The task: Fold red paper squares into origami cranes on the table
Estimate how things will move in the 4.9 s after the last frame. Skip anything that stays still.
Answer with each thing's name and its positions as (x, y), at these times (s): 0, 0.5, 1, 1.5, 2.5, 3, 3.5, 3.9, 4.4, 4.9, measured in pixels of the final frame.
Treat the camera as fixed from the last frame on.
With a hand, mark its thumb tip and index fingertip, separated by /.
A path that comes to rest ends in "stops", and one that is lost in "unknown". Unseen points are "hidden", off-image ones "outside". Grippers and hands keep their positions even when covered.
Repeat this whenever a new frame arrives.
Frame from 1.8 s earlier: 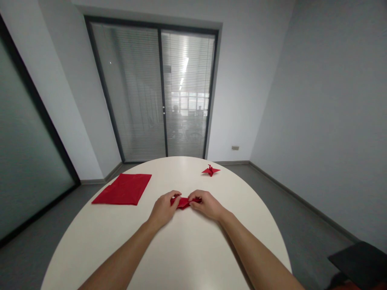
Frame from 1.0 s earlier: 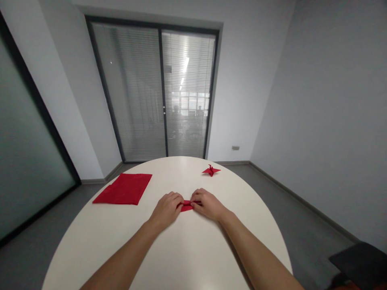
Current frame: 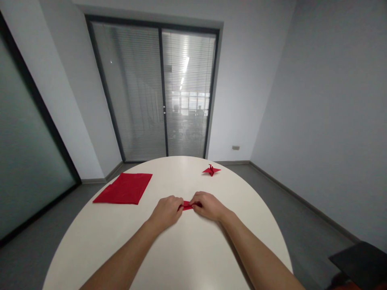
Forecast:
red origami paper crane: (187, 205) (188, 198) (188, 198) (184, 198) (187, 200) (189, 207) stops
left hand: (181, 206)/(182, 207) (188, 214)/(189, 200) (188, 217)/(189, 199) (182, 209)/(181, 196) (184, 209)/(186, 198) (184, 209)/(188, 206) (184, 204)/(186, 206) (182, 204)/(185, 205) stops
right hand: (196, 206)/(189, 206) (200, 201)/(191, 202) (204, 197)/(197, 193) (187, 208)/(186, 195) (198, 206)/(196, 208) (198, 207)/(190, 205) (194, 204)/(191, 205) (192, 201)/(191, 204) (192, 202)/(188, 198) (192, 201)/(188, 202)

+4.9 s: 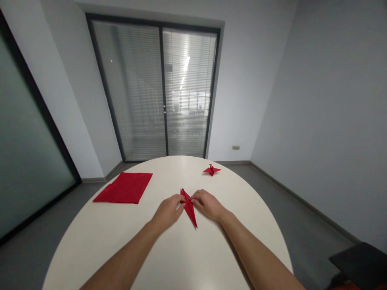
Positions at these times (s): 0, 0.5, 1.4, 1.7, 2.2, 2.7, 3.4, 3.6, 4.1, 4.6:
red origami paper crane: (189, 206) (188, 200) (188, 195) (188, 202) (190, 204) (191, 201) (190, 197) stops
left hand: (184, 204)/(188, 202) (182, 199)/(186, 199) (184, 194)/(186, 193) (183, 193)/(186, 191) (185, 195)/(186, 194) (187, 198)/(188, 197) (186, 199)/(185, 197) (186, 200)/(186, 198) (184, 203)/(187, 201) (186, 201)/(189, 200)
right hand: (192, 201)/(189, 202) (194, 200)/(187, 197) (190, 193)/(189, 191) (191, 193)/(187, 193) (191, 195)/(188, 192) (191, 195)/(188, 193) (194, 194)/(193, 186) (194, 192)/(195, 181) (198, 186)/(201, 177) (190, 194)/(190, 194)

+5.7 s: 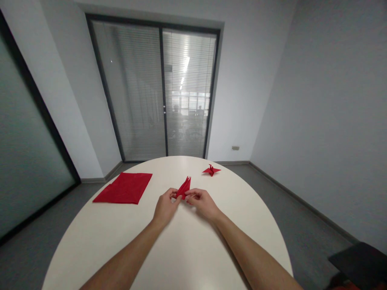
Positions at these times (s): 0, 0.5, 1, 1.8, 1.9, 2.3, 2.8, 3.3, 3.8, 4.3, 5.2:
red origami paper crane: (184, 189) (185, 188) (186, 190) (185, 190) (185, 190) (186, 192) (186, 194) (189, 200) stops
left hand: (182, 195)/(181, 193) (186, 198)/(188, 195) (183, 196)/(186, 193) (184, 196)/(184, 194) (184, 196)/(182, 192) (183, 194)/(182, 196) (186, 199)/(187, 198) (188, 201)/(190, 202) stops
right hand: (185, 198)/(184, 195) (186, 197)/(186, 194) (187, 195)/(185, 195) (190, 195)/(190, 186) (190, 195)/(189, 187) (190, 194)/(189, 195) (187, 199)/(187, 197) (188, 198)/(188, 197) (191, 194)/(191, 196) (191, 195)/(190, 193) (191, 197)/(189, 193)

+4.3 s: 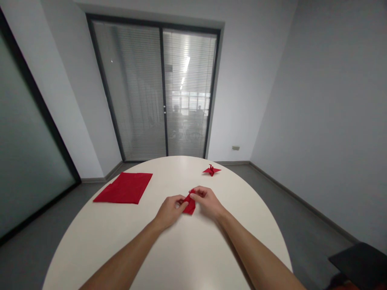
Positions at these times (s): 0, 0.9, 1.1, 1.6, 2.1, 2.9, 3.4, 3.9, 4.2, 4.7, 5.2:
red origami paper crane: (189, 204) (190, 202) (190, 202) (187, 196) (189, 194) (188, 195) (189, 197) (188, 195) (188, 196) (188, 198) (190, 198)
left hand: (187, 203)/(191, 203) (187, 201)/(190, 203) (187, 202)/(191, 202) (186, 197)/(186, 195) (185, 197)/(183, 196) (185, 196)/(182, 197) (187, 198)/(184, 197) (186, 197)/(185, 190) (185, 196)/(186, 194) stops

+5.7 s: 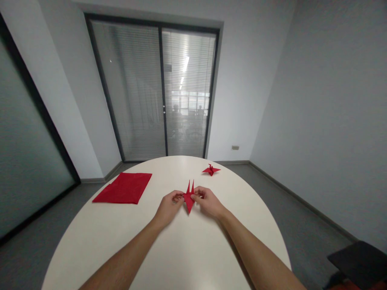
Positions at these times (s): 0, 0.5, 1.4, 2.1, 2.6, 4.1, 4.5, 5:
right hand: (191, 196)/(191, 197) (196, 188)/(194, 184) (195, 190)/(196, 187) (195, 190)/(194, 186) (195, 189)/(195, 190) (195, 192)/(192, 192) (195, 191)/(193, 191) (194, 191)/(194, 190)

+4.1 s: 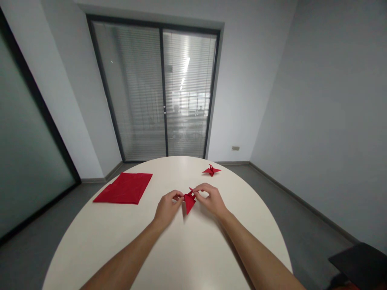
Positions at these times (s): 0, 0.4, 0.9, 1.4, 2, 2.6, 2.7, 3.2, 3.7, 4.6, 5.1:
red origami paper crane: (189, 201) (189, 201) (191, 201) (186, 195) (187, 193) (201, 183) (208, 180) (217, 181) (213, 179) (215, 178) (216, 177)
right hand: (196, 192)/(192, 193) (195, 192)/(193, 192) (195, 191)/(195, 190) (197, 191)/(193, 186) (191, 197)/(191, 190) (203, 184)/(206, 183) (210, 182)/(213, 184) (221, 186)/(218, 185) (212, 189)/(210, 185) (212, 188)/(213, 182) (212, 188)/(212, 182)

